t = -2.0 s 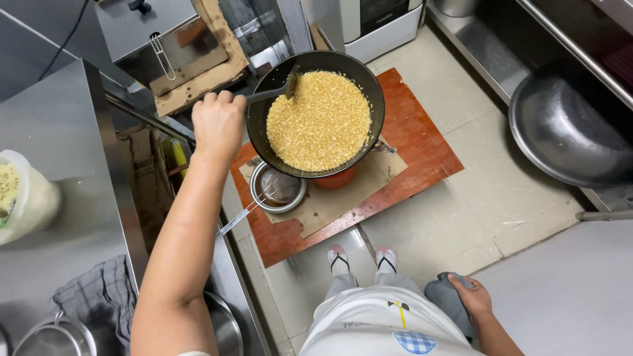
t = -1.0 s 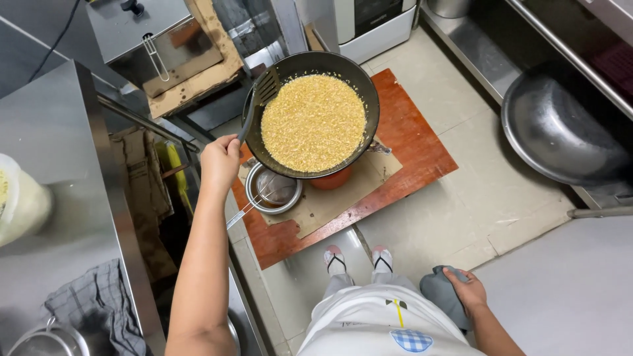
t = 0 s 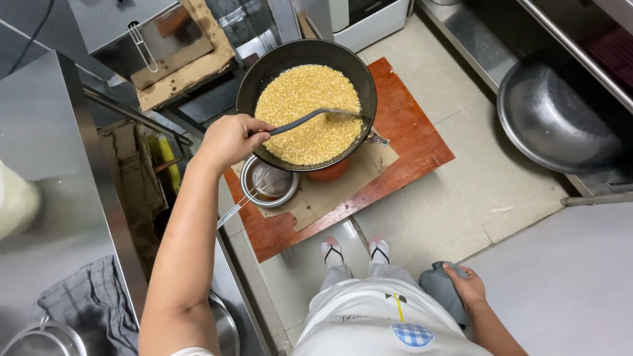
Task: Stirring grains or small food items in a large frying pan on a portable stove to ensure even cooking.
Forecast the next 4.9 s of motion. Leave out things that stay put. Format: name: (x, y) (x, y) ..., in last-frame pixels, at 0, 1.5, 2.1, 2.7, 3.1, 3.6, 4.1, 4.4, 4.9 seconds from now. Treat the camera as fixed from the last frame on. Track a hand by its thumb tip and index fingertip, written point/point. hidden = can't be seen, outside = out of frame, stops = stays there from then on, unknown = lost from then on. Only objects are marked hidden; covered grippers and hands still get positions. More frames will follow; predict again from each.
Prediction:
dark gray slotted spatula: (305, 119) (296, 163) (301, 159) (315, 158) (319, 156) (321, 157) (303, 164) (314, 149) (322, 147)
plain blue-gray cloth: (442, 290) (438, 281) (422, 240) (390, 158) (389, 160) (381, 161) (377, 160) stops
left hand: (267, 136)/(272, 131) (259, 190)/(263, 184) (264, 194)/(271, 186) (288, 193)/(295, 186) (298, 195)/(304, 188) (301, 198)/(306, 191) (272, 202)/(281, 196) (289, 186)/(296, 180) (301, 185)/(306, 178)
right hand: (444, 264)/(459, 268) (437, 256)/(452, 259) (433, 208)/(444, 216) (404, 140)/(405, 129) (396, 141)/(396, 120) (381, 135)/(393, 119) (374, 137)/(382, 124) (372, 140)/(382, 124) (369, 140)/(385, 121)

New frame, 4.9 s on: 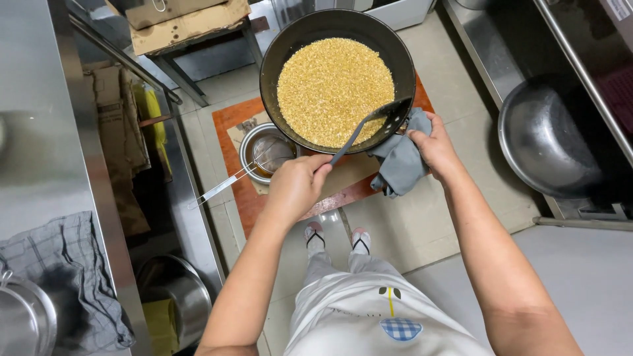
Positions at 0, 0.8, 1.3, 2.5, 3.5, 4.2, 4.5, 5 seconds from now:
dark gray slotted spatula: (358, 130) (318, 148) (293, 154) (258, 106) (285, 66) (276, 70) (308, 44) (349, 80)
left hand: (329, 167)/(333, 160) (288, 175)/(291, 172) (251, 181)/(259, 182) (217, 119)/(221, 127) (253, 100)/(257, 96) (262, 103)/(261, 97) (274, 69)/(277, 62) (307, 88)/(312, 84)

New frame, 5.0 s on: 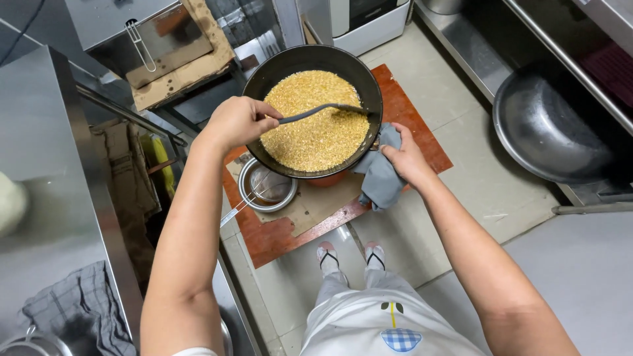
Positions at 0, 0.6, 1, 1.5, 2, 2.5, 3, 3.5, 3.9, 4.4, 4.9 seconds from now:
dark gray slotted spatula: (313, 111) (256, 175) (291, 174) (287, 123) (292, 125) (275, 171) (273, 182) (286, 127) (293, 110) (286, 157) (259, 188)
left hand: (275, 124)/(280, 119) (217, 204)/(221, 203) (263, 224)/(267, 206) (273, 167)/(275, 155) (276, 175)/(280, 159) (253, 217)/(260, 201) (240, 222)/(252, 212) (269, 168)/(272, 157) (282, 153)/(284, 140) (265, 205)/(273, 190) (223, 223)/(234, 213)

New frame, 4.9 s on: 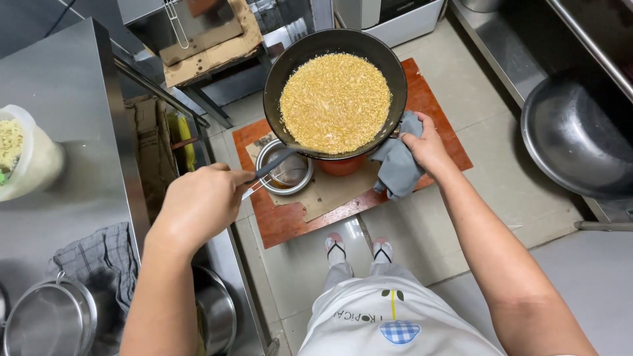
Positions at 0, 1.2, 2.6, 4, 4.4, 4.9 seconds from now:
dark gray slotted spatula: (279, 159) (322, 109) (275, 116) (285, 81) (260, 103) (291, 73)
left hand: (242, 188)/(253, 181) (308, 150)/(311, 138) (248, 148)/(252, 141) (246, 105)/(254, 99) (243, 125)/(248, 120) (270, 92)/(274, 92)

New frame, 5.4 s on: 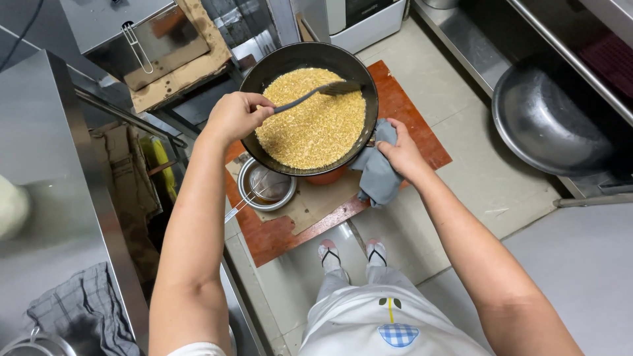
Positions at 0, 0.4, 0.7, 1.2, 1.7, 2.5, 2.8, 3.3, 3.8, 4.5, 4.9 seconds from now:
dark gray slotted spatula: (305, 97) (298, 135) (248, 158) (284, 181) (291, 151) (299, 136) (308, 160) (315, 153) (315, 144) (284, 153) (285, 142)
left hand: (270, 112)/(274, 110) (251, 145)/(253, 142) (206, 177)/(212, 175) (260, 223)/(261, 212) (280, 201)/(282, 185) (288, 180)/(290, 171) (299, 198)/(299, 191) (304, 191)/(304, 182) (305, 185)/(305, 177) (289, 190)/(288, 186) (289, 180)/(288, 178)

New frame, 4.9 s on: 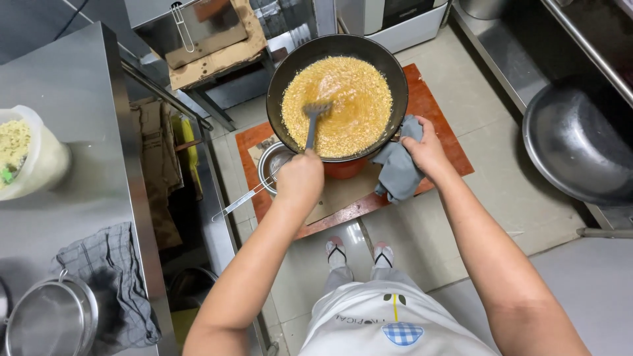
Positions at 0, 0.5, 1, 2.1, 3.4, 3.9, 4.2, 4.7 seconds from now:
dark gray slotted spatula: (313, 127) (310, 134) (312, 140) (344, 132) (290, 154) (334, 144) (353, 127) (321, 102)
left hand: (311, 164)/(310, 162) (313, 171)/(311, 171) (313, 175)/(312, 176) (332, 168)/(331, 164) (241, 166)/(253, 165) (300, 168)/(309, 162) (326, 158)/(332, 151) (306, 136)/(310, 128)

